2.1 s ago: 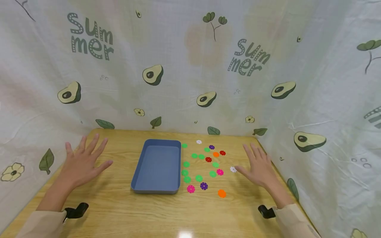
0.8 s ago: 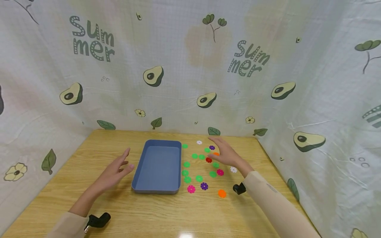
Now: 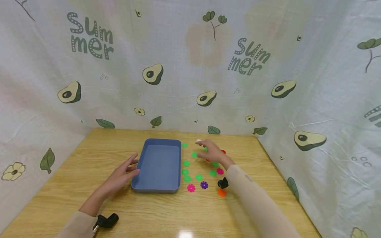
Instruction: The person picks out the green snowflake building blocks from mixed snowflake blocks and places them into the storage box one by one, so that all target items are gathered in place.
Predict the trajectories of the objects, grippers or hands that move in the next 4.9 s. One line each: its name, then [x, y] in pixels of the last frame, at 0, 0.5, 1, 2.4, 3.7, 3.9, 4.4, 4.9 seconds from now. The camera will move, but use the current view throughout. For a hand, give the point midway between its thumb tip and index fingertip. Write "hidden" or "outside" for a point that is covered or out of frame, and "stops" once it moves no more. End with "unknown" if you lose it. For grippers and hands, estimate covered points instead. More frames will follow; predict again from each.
green snowflake block: [195, 155] [195, 155] [195, 155] [194, 155] [170, 145] [167, 146] [162, 148] [159, 146]
right hand: [197, 150] [194, 153] [195, 155] [194, 156] [169, 147] [166, 148] [161, 150] [157, 148]

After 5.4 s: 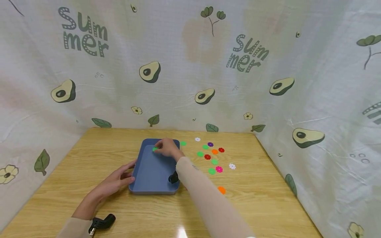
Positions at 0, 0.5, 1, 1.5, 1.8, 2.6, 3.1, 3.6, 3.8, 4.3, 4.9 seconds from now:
right hand: [153, 150] [151, 154] [150, 153] [150, 152] [152, 153] [151, 152] [163, 140] [184, 137] [186, 140] [185, 144] [183, 146]

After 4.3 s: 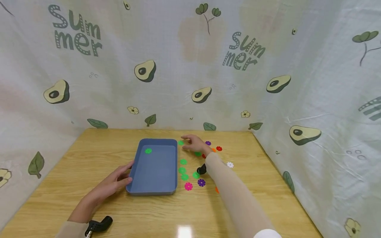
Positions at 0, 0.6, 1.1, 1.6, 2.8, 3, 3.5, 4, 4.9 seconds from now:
green snowflake block: [181, 143] [181, 143] [182, 146] [182, 148] [183, 150] [183, 150] [184, 149] [183, 145] [158, 143]
right hand: [182, 143] [181, 146] [181, 147] [181, 149] [183, 151] [183, 152] [184, 151] [181, 147] [157, 146]

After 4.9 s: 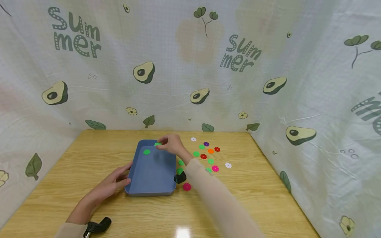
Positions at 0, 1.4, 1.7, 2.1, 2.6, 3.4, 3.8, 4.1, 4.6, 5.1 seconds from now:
green snowflake block: [157, 144] [147, 157] [146, 158] stops
right hand: [155, 146] [144, 159] [144, 160] [144, 160] [143, 160] [142, 161] [142, 161] [143, 161] [167, 157] [182, 162]

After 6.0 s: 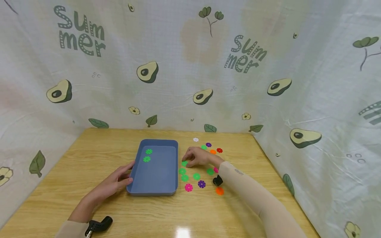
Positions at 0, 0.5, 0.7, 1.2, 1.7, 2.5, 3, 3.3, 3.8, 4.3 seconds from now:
green snowflake block: [185, 163] [186, 163] [186, 161] [174, 158] [155, 159] [148, 163] [145, 163] [144, 165] [143, 167] [144, 168]
right hand: [185, 166] [187, 166] [186, 164] [174, 160] [155, 162] [146, 165] [144, 166] [143, 168] stops

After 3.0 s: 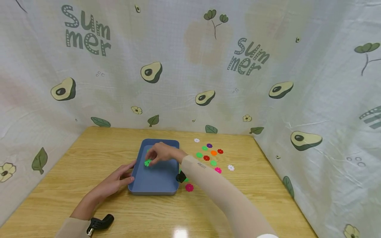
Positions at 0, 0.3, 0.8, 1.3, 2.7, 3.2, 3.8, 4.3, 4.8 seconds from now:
right hand: [146, 165] [145, 167] [144, 168] [145, 170] [144, 170] [144, 168] [168, 163] [186, 167] [197, 175]

